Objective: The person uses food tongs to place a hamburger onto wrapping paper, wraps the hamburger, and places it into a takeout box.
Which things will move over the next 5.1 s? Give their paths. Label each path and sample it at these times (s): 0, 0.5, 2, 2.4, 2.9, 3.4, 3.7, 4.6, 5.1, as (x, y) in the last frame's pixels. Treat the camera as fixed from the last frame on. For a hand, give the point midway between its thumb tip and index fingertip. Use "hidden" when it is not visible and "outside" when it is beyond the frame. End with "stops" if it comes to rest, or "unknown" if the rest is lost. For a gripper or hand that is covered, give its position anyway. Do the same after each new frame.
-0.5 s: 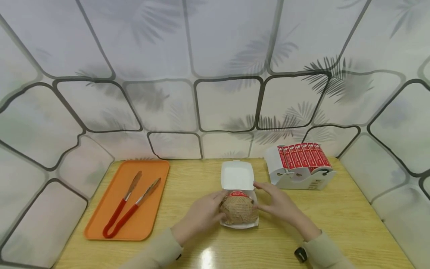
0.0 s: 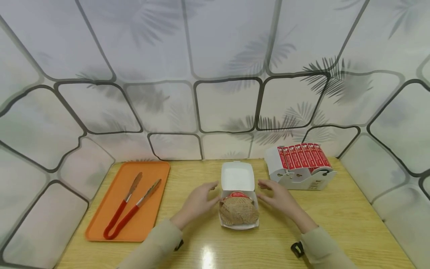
white and green takeout box: (239, 191) (239, 191) (236, 191) (235, 187) (233, 188) (232, 193) (232, 197) (234, 202) (233, 203)
left hand: (220, 189) (219, 185) (219, 182) (217, 177) (215, 177) (214, 181) (213, 184) (219, 201) (222, 207)
right hand: (258, 187) (253, 185) (250, 178) (249, 175) (247, 175) (246, 180) (247, 184) (248, 203) (246, 205)

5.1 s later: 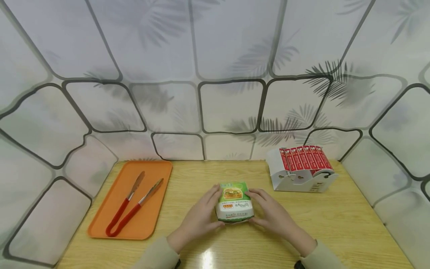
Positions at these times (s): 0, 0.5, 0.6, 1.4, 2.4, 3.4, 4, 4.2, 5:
left hand: (224, 207) (226, 206) (226, 206) (225, 204) (223, 201) (222, 192) stops
right hand: (247, 205) (247, 205) (247, 205) (246, 211) (246, 204) (244, 192) (230, 192) stops

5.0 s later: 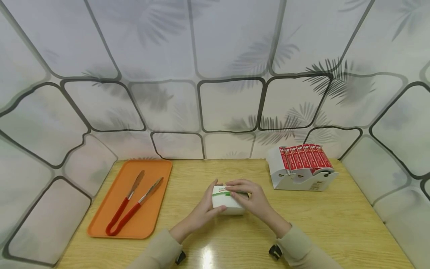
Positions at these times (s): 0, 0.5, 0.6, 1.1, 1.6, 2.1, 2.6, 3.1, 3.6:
right hand: (228, 191) (227, 187) (227, 187) (227, 188) (227, 188) (228, 188) (233, 192) (235, 199) unknown

